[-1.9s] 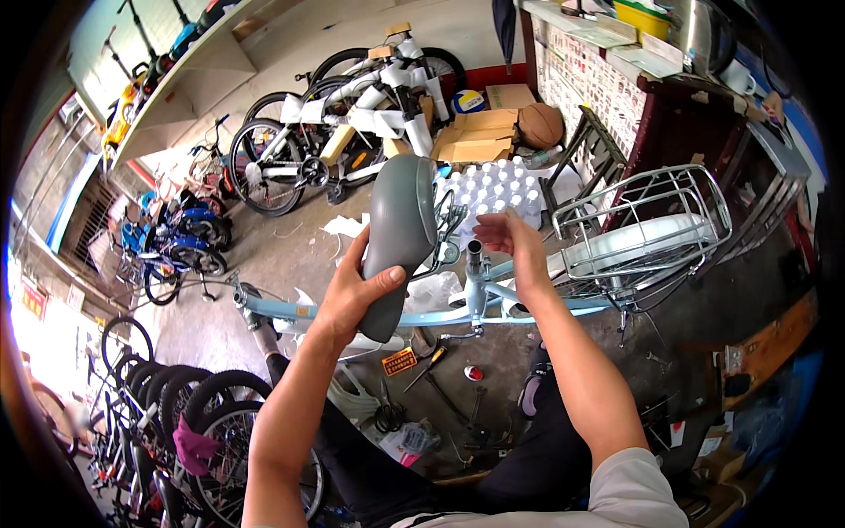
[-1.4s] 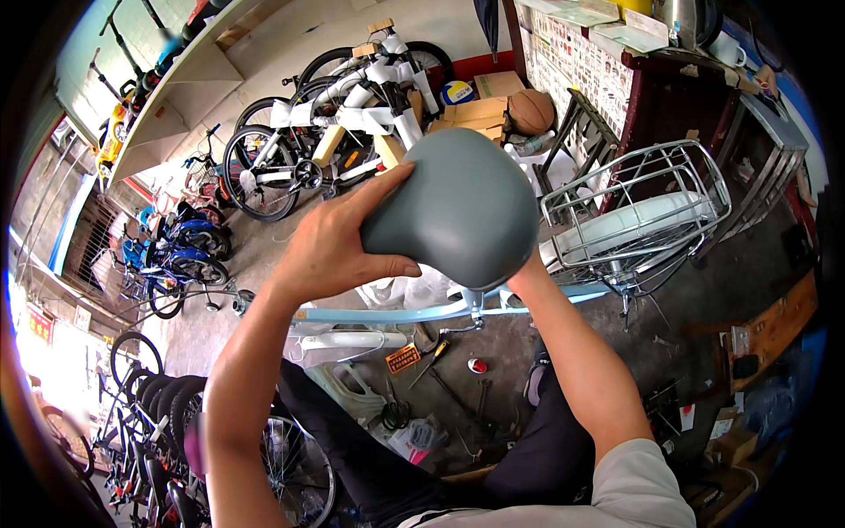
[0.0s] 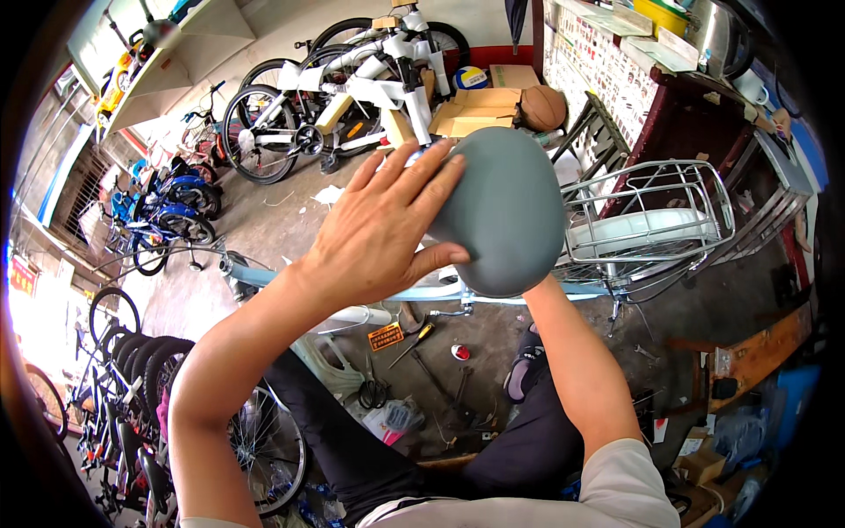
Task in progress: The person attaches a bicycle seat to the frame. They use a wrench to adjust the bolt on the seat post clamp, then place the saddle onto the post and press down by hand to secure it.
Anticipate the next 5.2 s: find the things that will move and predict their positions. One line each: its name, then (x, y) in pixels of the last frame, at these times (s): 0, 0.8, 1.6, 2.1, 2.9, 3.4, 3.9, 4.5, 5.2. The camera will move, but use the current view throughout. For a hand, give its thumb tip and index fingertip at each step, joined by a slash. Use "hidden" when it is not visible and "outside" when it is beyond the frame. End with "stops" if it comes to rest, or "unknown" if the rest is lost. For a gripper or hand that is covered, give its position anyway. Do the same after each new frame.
gray bicycle saddle: (491, 211) (474, 210) hidden hidden (480, 208) (472, 206) (476, 207) (482, 207) (471, 208)
left hand: (462, 245)/(442, 146) (406, 182)/(390, 135) (285, 128)/(260, 67) outside (398, 129)/(381, 148) (398, 150)/(394, 176) (288, 9)/(317, 20) (398, 132)/(390, 150) (399, 153)/(388, 185)

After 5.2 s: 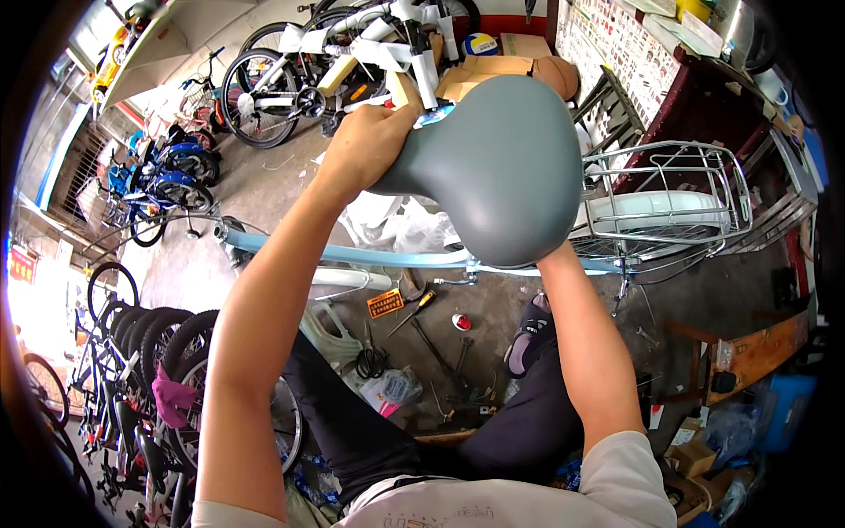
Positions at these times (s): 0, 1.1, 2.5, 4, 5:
gray bicycle saddle: (486, 169) (479, 169) (486, 165) (461, 183) (461, 183)
left hand: (409, 107)/(396, 142) (389, 58)/(390, 100) (385, 94)/(383, 111) (357, 372)/(361, 369) (378, 344)/(378, 343)
right hand: (476, 196)/(483, 147) (485, 186)/(483, 145) (491, 176)/(486, 149) (549, 232)/(540, 234) (470, 310)/(473, 309)

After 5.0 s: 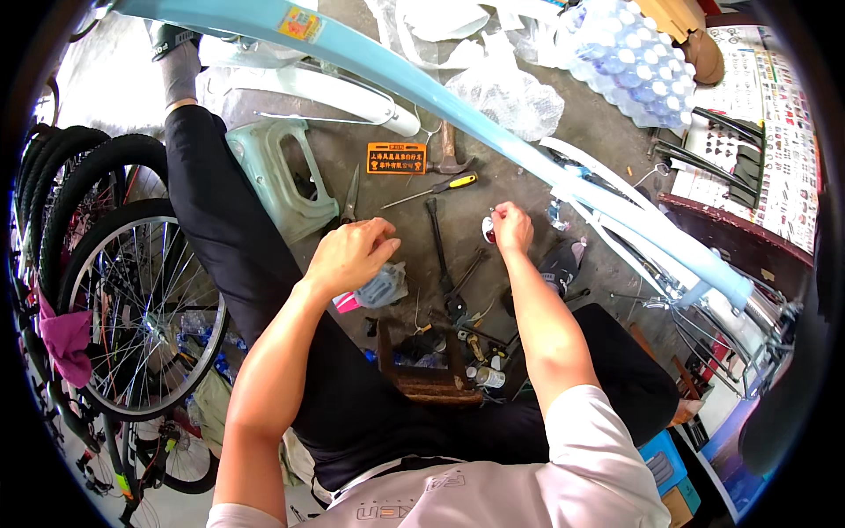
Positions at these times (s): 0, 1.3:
left hand: (392, 246)/(386, 236) (378, 230)/(366, 230)
right hand: (496, 212)/(499, 211) (648, 387)/(647, 377)

